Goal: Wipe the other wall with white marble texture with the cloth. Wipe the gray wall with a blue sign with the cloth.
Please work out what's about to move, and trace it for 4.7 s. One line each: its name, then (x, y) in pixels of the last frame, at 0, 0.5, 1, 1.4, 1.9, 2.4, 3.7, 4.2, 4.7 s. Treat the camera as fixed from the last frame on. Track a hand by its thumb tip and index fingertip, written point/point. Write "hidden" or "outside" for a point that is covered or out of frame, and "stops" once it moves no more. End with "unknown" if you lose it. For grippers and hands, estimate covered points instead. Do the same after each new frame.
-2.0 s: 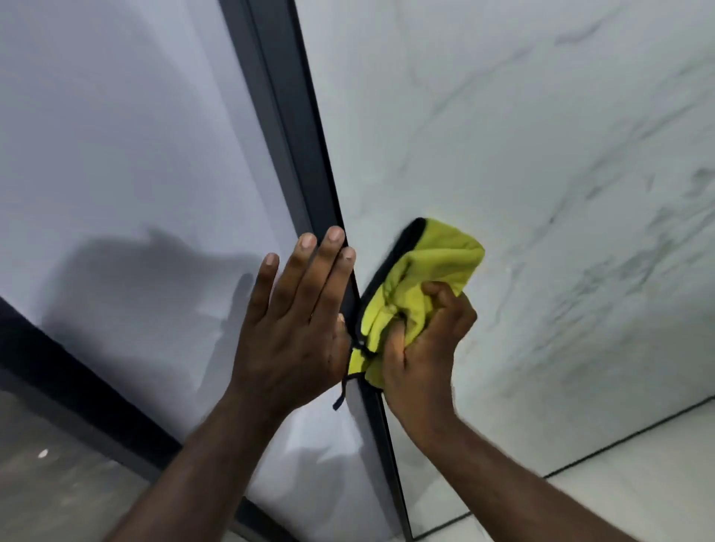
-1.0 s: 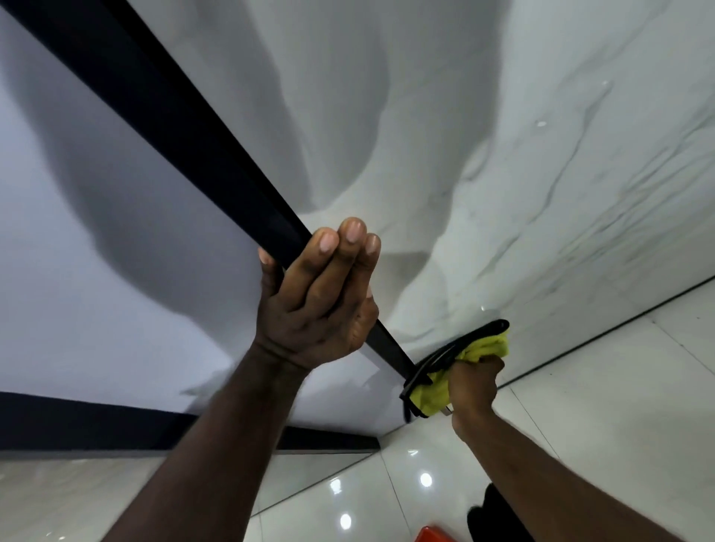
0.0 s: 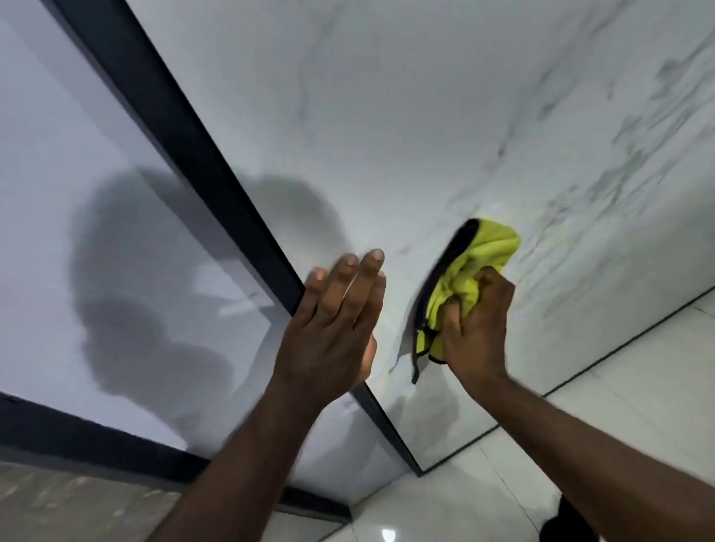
yellow cloth with black trim: (460, 279) (502, 332) (606, 109) outside outside hidden hidden hidden hidden
left hand: (348, 310)/(369, 263) (421, 332)/(451, 292) (537, 178)/(562, 123) (681, 113)/(694, 65) outside unknown
right hand: (459, 299)/(470, 272) (503, 340)/(510, 327) (638, 135)/(655, 85) outside outside unknown

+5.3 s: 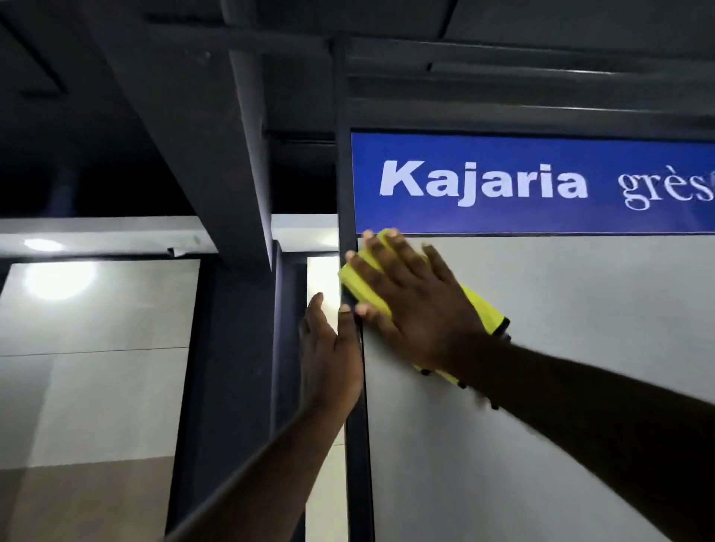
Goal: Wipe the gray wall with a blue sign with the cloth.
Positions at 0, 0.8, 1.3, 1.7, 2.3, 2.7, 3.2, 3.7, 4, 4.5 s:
yellow cloth with black trim: (420, 304) (438, 266) (452, 286) (473, 299) (563, 276) (651, 265) (692, 277) outside outside outside
left hand: (341, 308)/(327, 291) (370, 311)/(359, 321) (367, 310)/(357, 321) (367, 312)/(358, 327) (493, 311)/(458, 268) (573, 318)/(534, 269) (619, 317)/(583, 259) (657, 316)/(610, 256) (681, 312)/(628, 252) outside
right hand: (365, 309)/(351, 261) (409, 269)/(394, 229) (407, 301)/(392, 260) (448, 318)/(421, 288) (535, 301)/(515, 266) (622, 257)/(620, 219) (672, 297)/(655, 262) outside outside outside

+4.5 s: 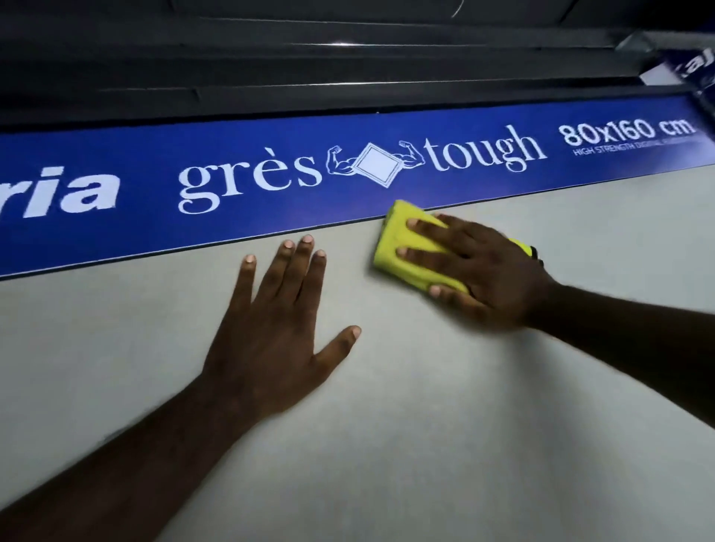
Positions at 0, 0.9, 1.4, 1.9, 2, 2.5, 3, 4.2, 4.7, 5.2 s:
yellow cloth with black trim: (447, 255) (525, 225) (591, 205) (644, 207) (664, 201) (697, 197) outside outside outside outside
left hand: (347, 324)/(312, 254) (435, 298)/(394, 237) (506, 278)/(462, 224) (575, 259)/(530, 210) (585, 254)/(540, 206) (622, 247)/(576, 201) (683, 235)/(638, 194) (709, 237)/(671, 194) outside/(692, 206) outside
right hand: (433, 280)/(407, 244) (503, 247)/(488, 210) (571, 211)/(559, 176) (637, 227)/(618, 201) (648, 211)/(631, 183) (680, 215)/(663, 189) outside outside outside outside

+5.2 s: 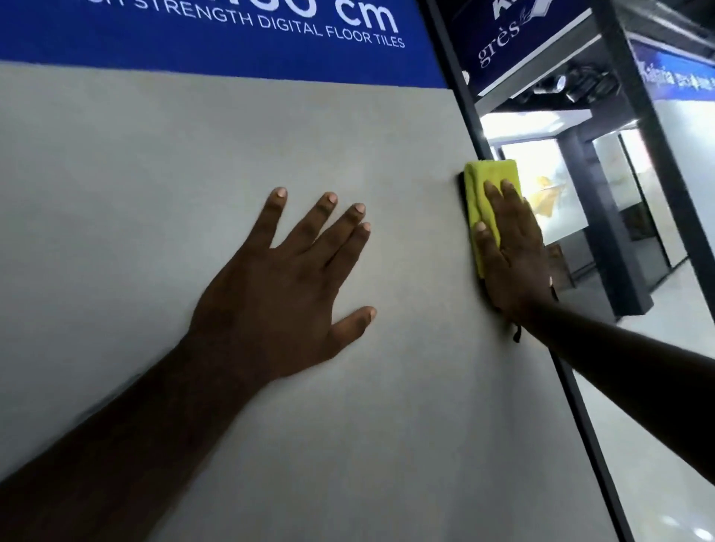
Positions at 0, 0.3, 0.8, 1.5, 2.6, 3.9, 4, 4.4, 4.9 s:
yellow cloth with black trim: (498, 221) (512, 258) (549, 376) outside outside (545, 415) (532, 380) (526, 302) (463, 207)
left hand: (366, 300)/(355, 216) (394, 345)/(382, 261) (474, 459)/(464, 375) (507, 515)/(486, 446) (513, 518)/(490, 450) (507, 519)/(487, 443) (493, 500)/(476, 423) (429, 382)/(402, 306) (388, 294)/(357, 223)
right hand: (482, 221)/(490, 180) (497, 265)/(503, 227) (535, 395)/(534, 355) outside/(641, 539) outside (525, 439)/(522, 394) (524, 404)/(519, 360) (500, 305)/(505, 265) (454, 211)/(457, 171)

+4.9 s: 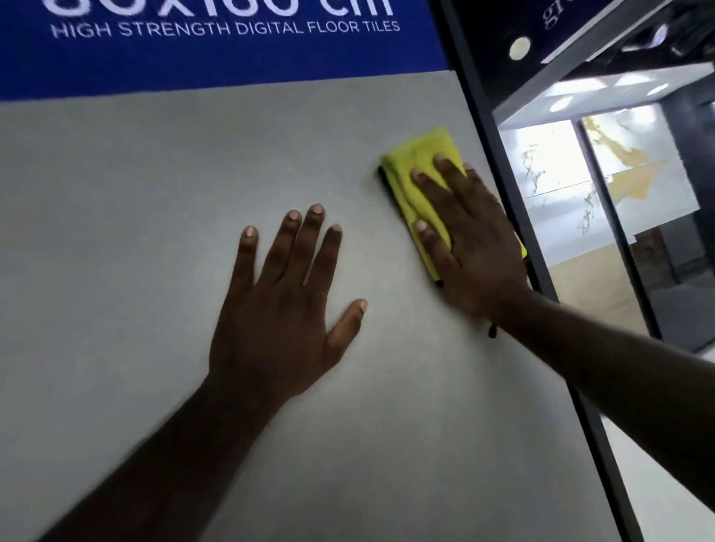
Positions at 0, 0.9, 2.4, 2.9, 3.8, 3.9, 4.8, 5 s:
yellow cloth with black trim: (447, 203) (381, 139) outside outside (333, 205) (307, 186) (341, 148) (293, 209)
left hand: (351, 296)/(321, 224) (347, 295)/(318, 227) outside/(381, 534) outside (226, 340)/(214, 248) (216, 308)/(195, 220) (216, 293)/(171, 211) (217, 314)/(169, 238)
right hand: (435, 208)/(442, 164) (371, 157)/(355, 113) outside outside (312, 209)/(334, 158) (279, 200)/(294, 143) (294, 161)/(309, 112) (295, 215)/(293, 163)

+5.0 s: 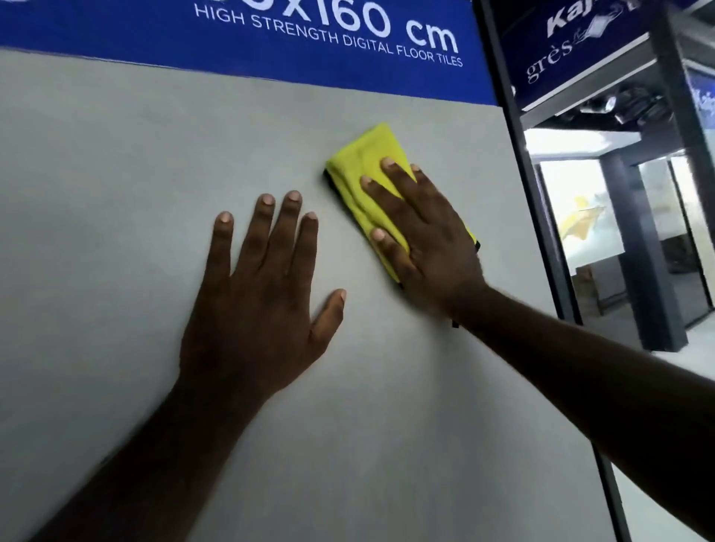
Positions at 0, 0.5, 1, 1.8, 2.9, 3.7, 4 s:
yellow cloth with black trim: (393, 203) (420, 357) outside outside (395, 315) (264, 130) (281, 121)
left hand: (330, 286)/(296, 214) (344, 397)/(320, 319) outside/(356, 479) outside/(366, 537) (222, 378)/(208, 276) (217, 342)/(158, 241) (216, 342)/(160, 242)
right hand: (397, 208)/(401, 164) (407, 386)/(409, 338) outside/(491, 540) outside (371, 307)/(397, 266) (258, 147)/(255, 89) (281, 127)/(293, 74)

